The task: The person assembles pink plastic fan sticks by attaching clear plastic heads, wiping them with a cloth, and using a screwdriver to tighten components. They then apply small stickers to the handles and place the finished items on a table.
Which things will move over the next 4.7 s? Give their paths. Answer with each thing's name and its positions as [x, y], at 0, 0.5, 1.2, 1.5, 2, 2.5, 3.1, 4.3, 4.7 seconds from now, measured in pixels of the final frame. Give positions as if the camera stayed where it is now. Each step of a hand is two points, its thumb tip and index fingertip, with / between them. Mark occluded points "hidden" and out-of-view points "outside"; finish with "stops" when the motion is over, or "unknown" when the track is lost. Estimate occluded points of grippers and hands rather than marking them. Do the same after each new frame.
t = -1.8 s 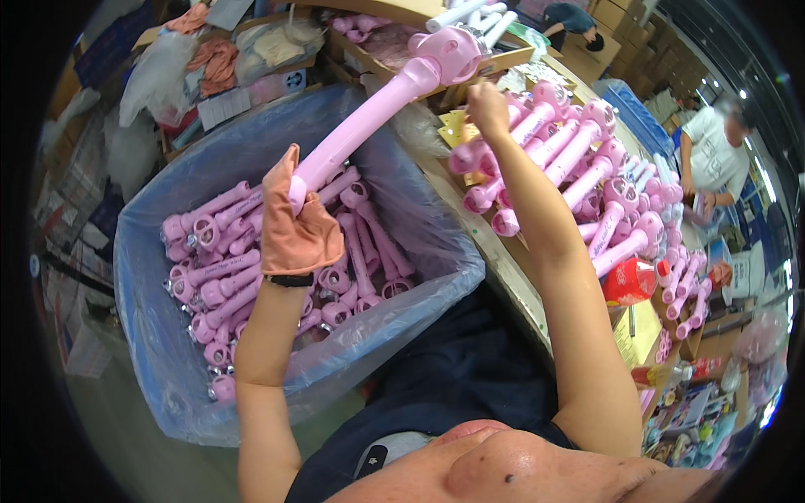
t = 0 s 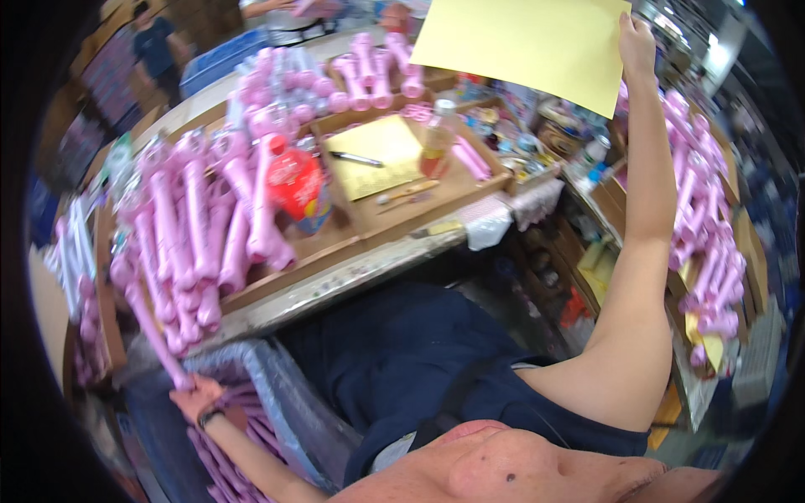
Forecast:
pink toy wand: [148, 324] [153, 336] [153, 336] [153, 336] [150, 335] [152, 336] [150, 339] [155, 345] [155, 345]
blank yellow paper sheet: [522, 44] [614, 185] [566, 136] [562, 97] [549, 99] [545, 114] [541, 116] hidden hidden
orange wiping cloth: [197, 397] [207, 413] [208, 427] [216, 430] [213, 431] [216, 431] [215, 433] outside outside
pink toy wand: hidden hidden hidden hidden hidden hidden hidden [250, 457] [271, 408]
left hand: [181, 374]/[189, 383] [200, 392]/[186, 383] [203, 406]/[198, 410] [205, 407]/[201, 409] [205, 409]/[201, 413] [206, 410]/[201, 414] [200, 414]/[196, 411] outside outside
right hand: [625, 11]/[621, 19] [651, 184]/[639, 185] [631, 175]/[623, 175] [634, 119]/[636, 120] [607, 103]/[611, 104] [601, 124]/[603, 123] [591, 132]/[600, 137] [285, 400]/[276, 407] [285, 400]/[284, 403]

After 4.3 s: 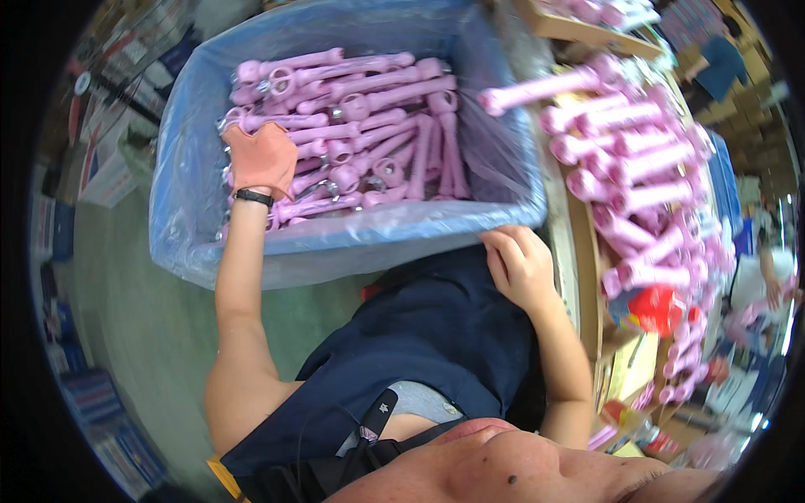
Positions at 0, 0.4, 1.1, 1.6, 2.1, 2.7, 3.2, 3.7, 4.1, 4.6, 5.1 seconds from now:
orange wiping cloth: [262, 158] [261, 170] [262, 170] [452, 218] [465, 296] [483, 293] [473, 339] [462, 335] [503, 305] [479, 359] [473, 351]
pink toy wand: [420, 161] [422, 167] [404, 128] [478, 225] [500, 235] [516, 223] [567, 287] [570, 292] [556, 293] [585, 299] [578, 294]
left hand: [251, 132]/[263, 144] [242, 146]/[253, 149] [286, 150]/[282, 152] [460, 178]/[517, 173] [515, 278]/[509, 272] [527, 293]/[529, 294] [511, 349]/[508, 340] [490, 324]/[484, 316] [541, 304]/[540, 311] [513, 346]/[515, 363] [514, 314]/[504, 358]
right hand: [490, 248]/[488, 237] [425, 184]/[421, 180] [400, 143]/[405, 123] [446, 337]/[449, 304] [453, 333]/[458, 312] [472, 334]/[495, 323] [594, 284]/[574, 244] [630, 269]/[590, 231] [620, 256]/[569, 228] [651, 250]/[621, 214] [634, 261]/[605, 219]

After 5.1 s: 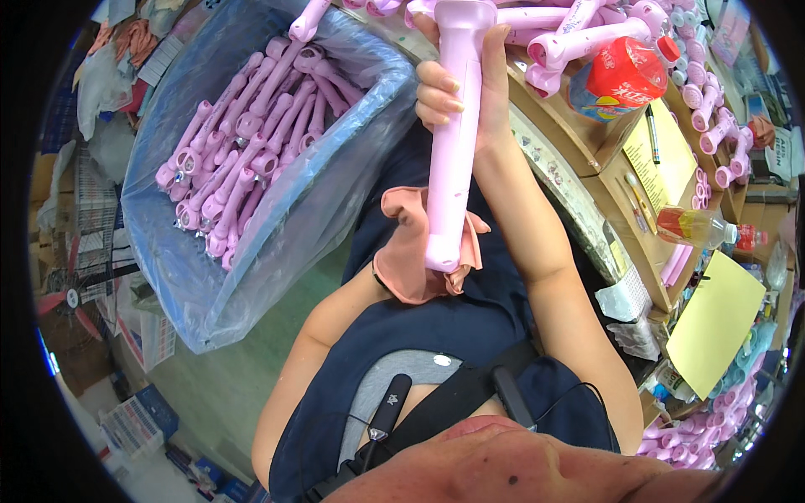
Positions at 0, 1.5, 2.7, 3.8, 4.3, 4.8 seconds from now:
orange wiping cloth: [413, 249] [311, 171] [352, 202] [362, 192] [349, 181] [346, 198]
pink toy wand: [455, 113] [411, 199] [422, 196] [434, 190] [439, 195] [434, 206]
left hand: [411, 185]/[473, 235] [389, 145]/[340, 117] [333, 137]/[379, 114] [397, 141]/[371, 106] [398, 134]/[370, 105] [355, 127]/[399, 117]
right hand: [515, 31]/[421, 21] [417, 218]/[435, 194] [426, 217]/[433, 205] [422, 224]/[443, 209] [462, 185]/[443, 231] [433, 248]/[432, 232]

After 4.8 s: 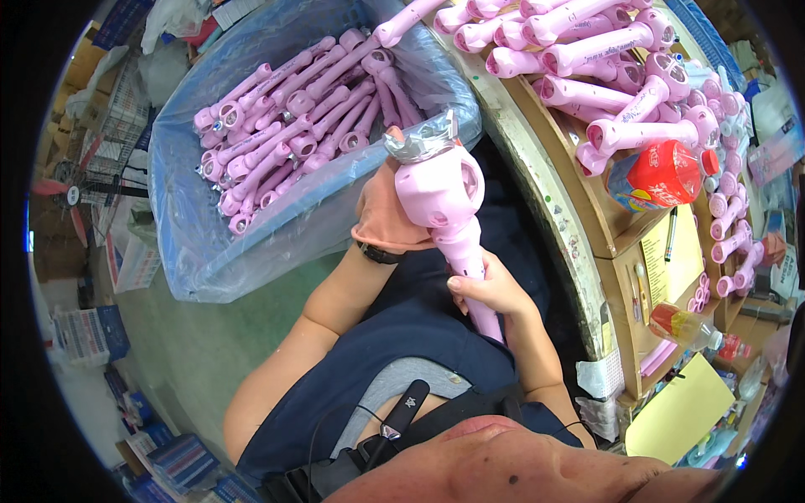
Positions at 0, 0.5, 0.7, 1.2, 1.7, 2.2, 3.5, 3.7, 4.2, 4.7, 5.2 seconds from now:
orange wiping cloth: [385, 211] [385, 209] [382, 209] [410, 218] [397, 209] [405, 208] [409, 185] [414, 189] [414, 208] [408, 186] [415, 198]
pink toy wand: [462, 245] [464, 244] [462, 241] [466, 223] [450, 211] [450, 204] [447, 204] [450, 206] [448, 210] [445, 202] [451, 210]
small screwdriver: hidden hidden hidden hidden hidden hidden [535, 227] [530, 221] [533, 223] [546, 243] [529, 231]
left hand: [416, 150]/[456, 154] [394, 135]/[453, 142] [406, 155]/[451, 144] [370, 155]/[477, 159] [377, 140]/[472, 160] [367, 142]/[468, 152] [440, 139]/[475, 147] [455, 150]/[463, 152] [477, 189]/[469, 171] [443, 146]/[451, 146] [480, 186]/[480, 157]
right hand: [448, 282]/[449, 267] [461, 282]/[451, 270] [448, 274]/[454, 257] [480, 225]/[445, 249] [452, 160]/[473, 112] [471, 145]/[469, 114] [542, 245]/[554, 231] [538, 240]/[549, 226] [545, 232]/[546, 229] [550, 258]/[559, 245] [532, 244]/[539, 234]

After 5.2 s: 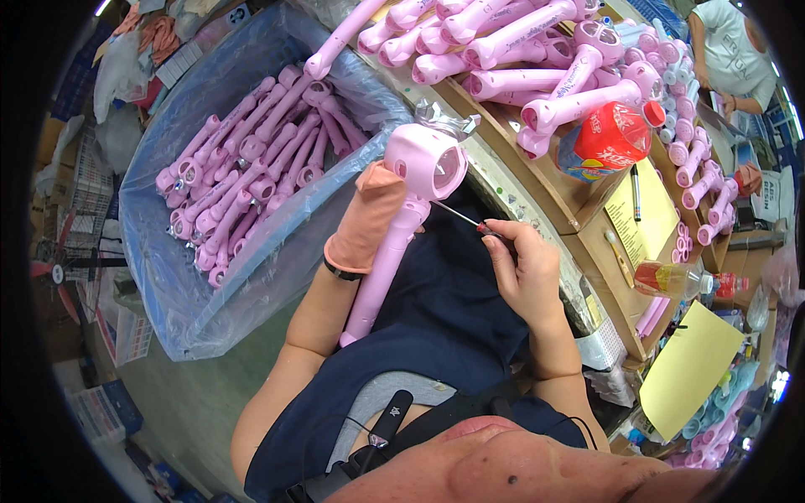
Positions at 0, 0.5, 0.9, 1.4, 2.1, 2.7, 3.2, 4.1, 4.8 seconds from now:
orange wiping cloth: [366, 220] [370, 227] [324, 203] [342, 234] [381, 219] [353, 204] [357, 262] [360, 247] [425, 242]
pink toy wand: [402, 224] [402, 226] [372, 202] [401, 206] [441, 212] [459, 120] outside stops
small screwdriver: [482, 226] [528, 240] hidden hidden hidden hidden hidden hidden hidden
left hand: [425, 195]/[419, 167] [424, 196]/[415, 172] [311, 141]/[392, 139] [320, 152]/[418, 133] [449, 218]/[427, 175] [347, 157]/[382, 152] [386, 233]/[388, 243] [396, 242]/[395, 236] [449, 258]/[464, 231]
right hand: [487, 239]/[492, 227] [548, 237]/[542, 227] [630, 272]/[636, 268] [408, 241]/[401, 241] [442, 219]/[428, 221] [432, 212]/[445, 187] outside [411, 228]/[410, 215] [474, 194]/[464, 193]

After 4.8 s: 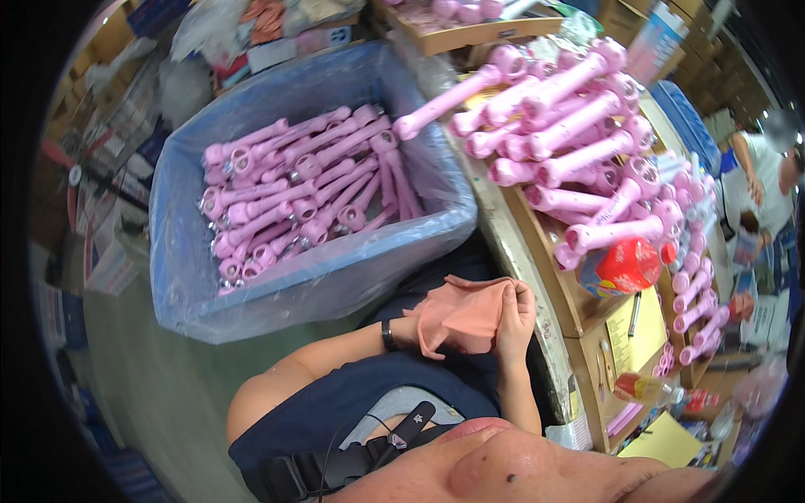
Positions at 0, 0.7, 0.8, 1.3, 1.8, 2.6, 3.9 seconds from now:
orange wiping cloth: [463, 316] [279, 233] [271, 209] [283, 227] [305, 228] [311, 202] [311, 202]
left hand: [472, 333]/[488, 313] [240, 205]/[256, 189] [248, 203]/[262, 191] [272, 213]/[281, 208] [282, 215]/[291, 212] [523, 235]/[534, 226] [423, 353]/[340, 369]
right hand: [509, 286]/[501, 283] [480, 254]/[484, 245] [545, 302]/[560, 291] [568, 329]/[590, 318] [554, 330]/[580, 317] [615, 401]/[622, 397] [607, 324]/[615, 317]

